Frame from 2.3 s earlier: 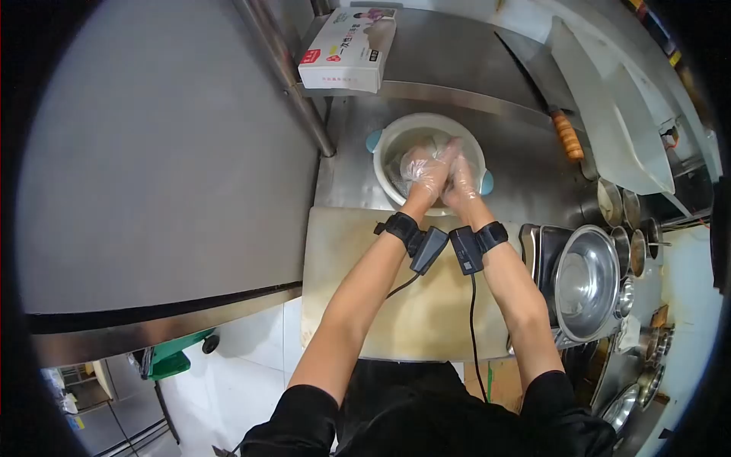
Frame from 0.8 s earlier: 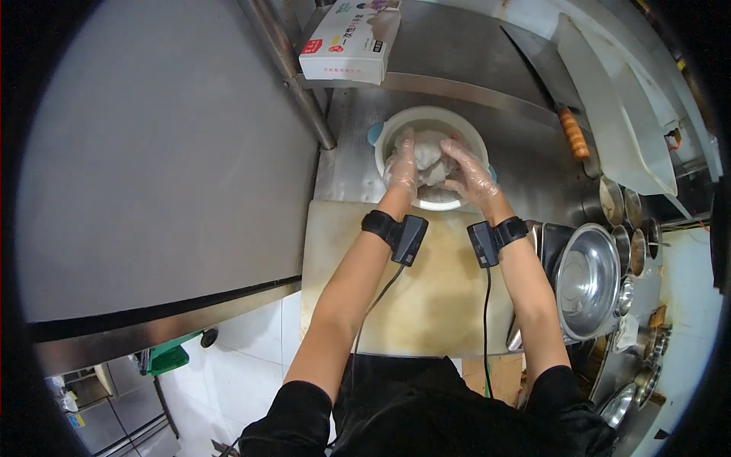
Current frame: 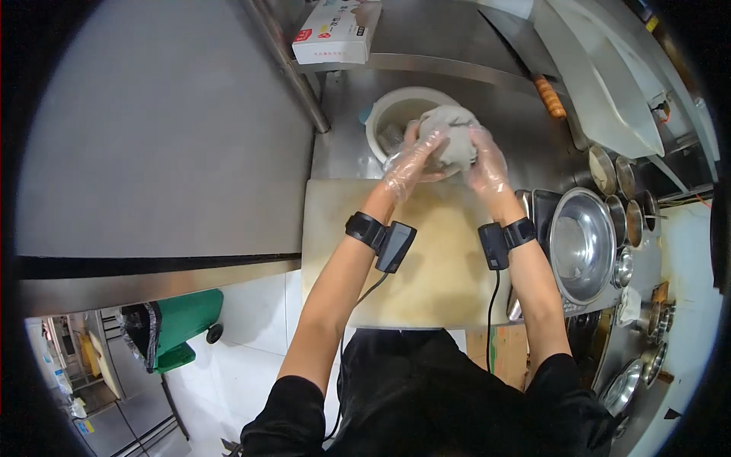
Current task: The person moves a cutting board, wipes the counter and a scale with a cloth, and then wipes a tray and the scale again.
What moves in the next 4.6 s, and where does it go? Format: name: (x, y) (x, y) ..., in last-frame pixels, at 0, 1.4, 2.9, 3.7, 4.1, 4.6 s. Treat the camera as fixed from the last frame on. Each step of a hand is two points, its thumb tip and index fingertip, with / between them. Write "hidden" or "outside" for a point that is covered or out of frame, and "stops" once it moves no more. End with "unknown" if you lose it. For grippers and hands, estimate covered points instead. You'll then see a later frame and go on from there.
grey wiping cloth: (451, 137) (503, 151) stops
large cutting board: (409, 254) (414, 260) (426, 254) (415, 263) (411, 259) (407, 278)
digital kitchen scale: (537, 251) (537, 251) (548, 265) stops
left hand: (437, 128)/(432, 128) (308, 291)/(303, 281) (534, 274)/(531, 256) (292, 301)/(288, 299) (305, 293)/(304, 291) (297, 311)/(296, 307)
right hand: (472, 128)/(466, 121) (505, 321)/(509, 308) (550, 295)/(528, 283) (507, 291)/(513, 280) (510, 295)/(515, 283) (501, 318)/(505, 306)

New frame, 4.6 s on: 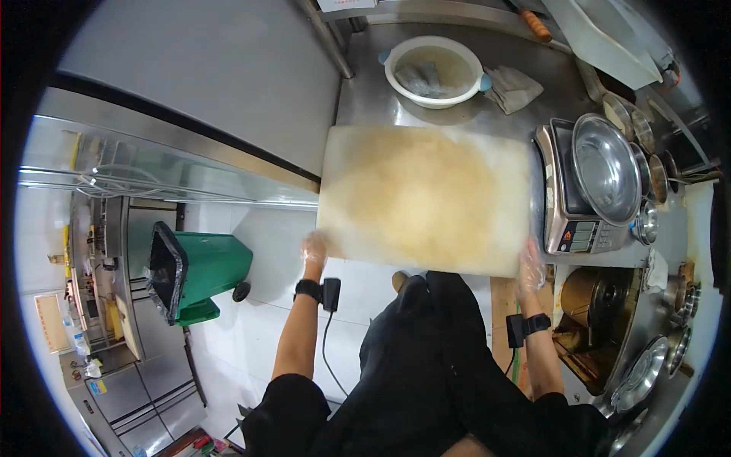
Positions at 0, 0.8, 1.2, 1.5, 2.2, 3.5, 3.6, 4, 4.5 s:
large cutting board: (425, 199) (420, 230) (423, 227) (426, 211) (398, 128) (257, 72) (259, 69) (261, 71) (248, 88)
left hand: (318, 241)/(318, 238) (313, 256)/(314, 256) (318, 258)/(323, 257) (331, 253)/(342, 252) (417, 255)/(371, 208) (323, 170)/(322, 162) (325, 168)/(324, 163) (324, 162)/(319, 162) (321, 181)/(302, 170)
right hand: (521, 247)/(526, 239) (525, 288)/(522, 287) (549, 296)/(550, 296) (604, 273)/(601, 263) (564, 47)/(588, 51) (287, 115)/(282, 94) (306, 133)/(306, 107) (357, 177)/(362, 152) (445, 186)/(443, 172)

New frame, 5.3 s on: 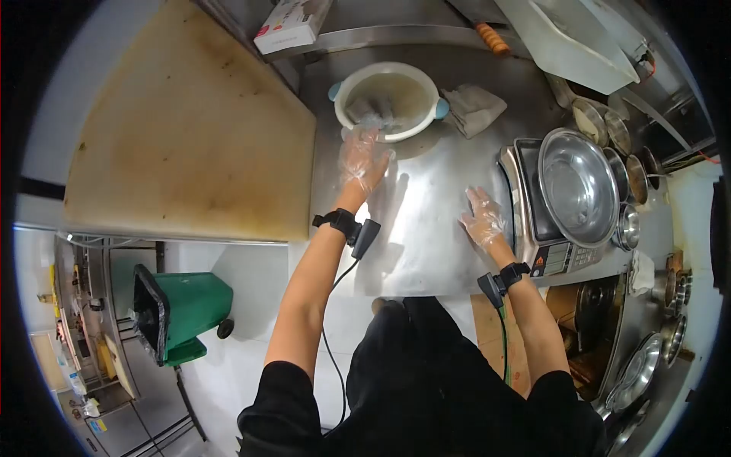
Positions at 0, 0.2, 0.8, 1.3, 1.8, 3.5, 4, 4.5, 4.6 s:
grey wiping cloth: (474, 109) (474, 109) (470, 103) (469, 106) (432, 123) (458, 78) (408, 111) (447, 203) (451, 216)
white basin with blue handles: (387, 101) (387, 101) (381, 116) (361, 173) (355, 180) (356, 188) stops
left hand: (391, 153)/(377, 128) (395, 153)/(389, 129) (379, 161)/(382, 158) (353, 229)/(359, 220) (355, 243)/(354, 220) (342, 209)/(333, 188) (344, 205)/(338, 183) (436, 228)/(440, 206) (458, 237)/(454, 215)
right hand: (464, 216)/(471, 190) (464, 168)/(474, 143) (460, 128)/(475, 104) (459, 121)/(481, 100) (431, 147)/(427, 127) (460, 91)/(457, 80) (422, 120)/(413, 112) (446, 229)/(444, 209) (451, 256)/(452, 228)

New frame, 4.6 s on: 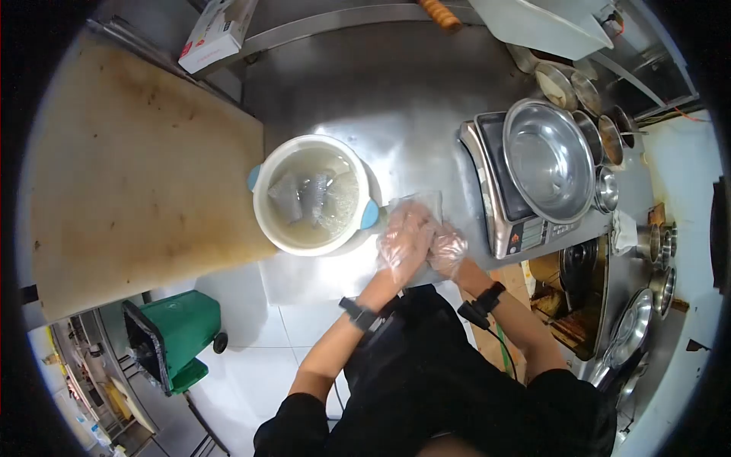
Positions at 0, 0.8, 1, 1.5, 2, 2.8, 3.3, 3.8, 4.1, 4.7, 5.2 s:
grey wiping cloth: (416, 209) (439, 142) (449, 173) (444, 261) (301, 288) (547, 307) (631, 300) (631, 261) (645, 254) (633, 255) (631, 256)
folded white towel: (624, 230) (624, 230) (624, 230) (624, 230) (624, 230) (624, 230) (624, 230) (624, 230) (624, 230) (620, 216) (609, 216)
left hand: (425, 233)/(418, 209) (444, 154)/(443, 127) (451, 183)/(460, 163) (437, 276)/(459, 257) (319, 298)/(301, 275) (530, 308)/(537, 283) (610, 303)/(615, 285) (610, 268)/(610, 254) (615, 255)/(614, 244) (631, 245)/(635, 219) (619, 248)/(629, 218)
right hand: (423, 246)/(419, 217) (504, 261)/(501, 250) (504, 260)/(502, 251) (487, 271)/(485, 261) (461, 288)/(458, 279) (540, 309)/(540, 288) (622, 291)/(631, 294) (614, 260)/(622, 256) (633, 247)/(637, 251) (623, 237)/(622, 238) (648, 249)/(642, 249)

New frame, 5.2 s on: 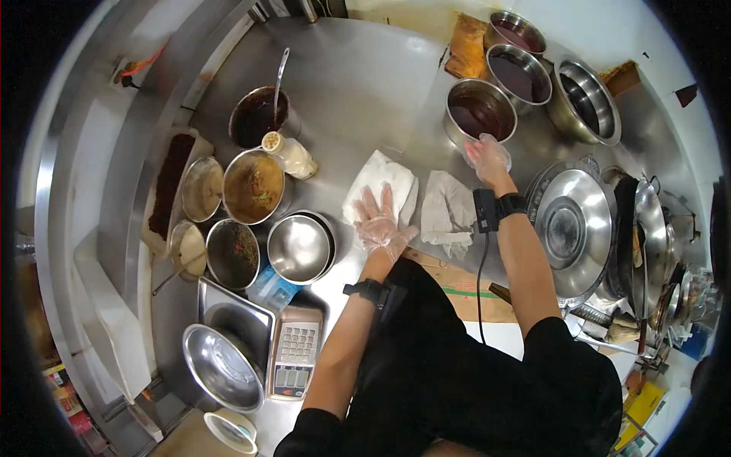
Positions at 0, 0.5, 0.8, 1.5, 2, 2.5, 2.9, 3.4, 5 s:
grey wiping cloth: (447, 211) (447, 211) (447, 211) (443, 203) (442, 201) (446, 196) (414, 192) (404, 117) (355, 74)
folded white towel: (380, 192) (380, 191) (380, 190) (389, 179) (294, 335) (264, 421) (273, 415) stops
steel pot of brown sauce: (479, 114) (485, 121) (503, 133) (520, 140) stops
left hand: (415, 231)/(383, 185) (413, 232)/(383, 184) (412, 230)/(382, 184) (387, 211)/(361, 182) (284, 397)/(243, 373) (252, 434)/(237, 443) (339, 295)/(333, 283) (387, 235)/(381, 218) (395, 195)/(376, 167)
right hand: (481, 133)/(477, 140) (490, 144)/(487, 150) (505, 154)/(502, 161) (429, 224)/(451, 185) (426, 211)/(437, 178) (437, 198)/(441, 170) (418, 211)/(410, 181) (403, 142)/(395, 120) (372, 78)/(362, 64)

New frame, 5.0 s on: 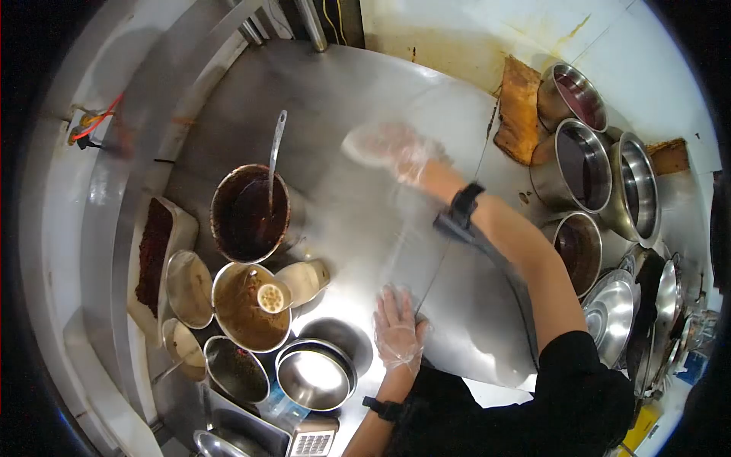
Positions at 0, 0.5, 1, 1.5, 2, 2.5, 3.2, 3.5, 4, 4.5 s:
grey wiping cloth: (379, 144) (455, 92) (358, 190) (393, 320) (395, 403) (415, 399) (418, 341) (416, 327) (430, 326) (452, 327)
left hand: (425, 321)/(405, 289) (426, 324)/(403, 289) (415, 327)/(401, 295) (400, 394)/(390, 375) (356, 414)/(372, 391) (380, 401)/(365, 387) (392, 367)/(374, 358) (398, 366)/(373, 359) (408, 369)/(404, 354) (397, 368)/(392, 355)
right hand: (400, 146)/(389, 127) (454, 108)/(454, 101) (381, 207)/(348, 194) (410, 327)/(382, 320) (421, 409)/(400, 396) (440, 412)/(427, 385) (471, 328)/(485, 299) (451, 306)/(463, 293) (426, 345)/(434, 304) (441, 356)/(440, 328)

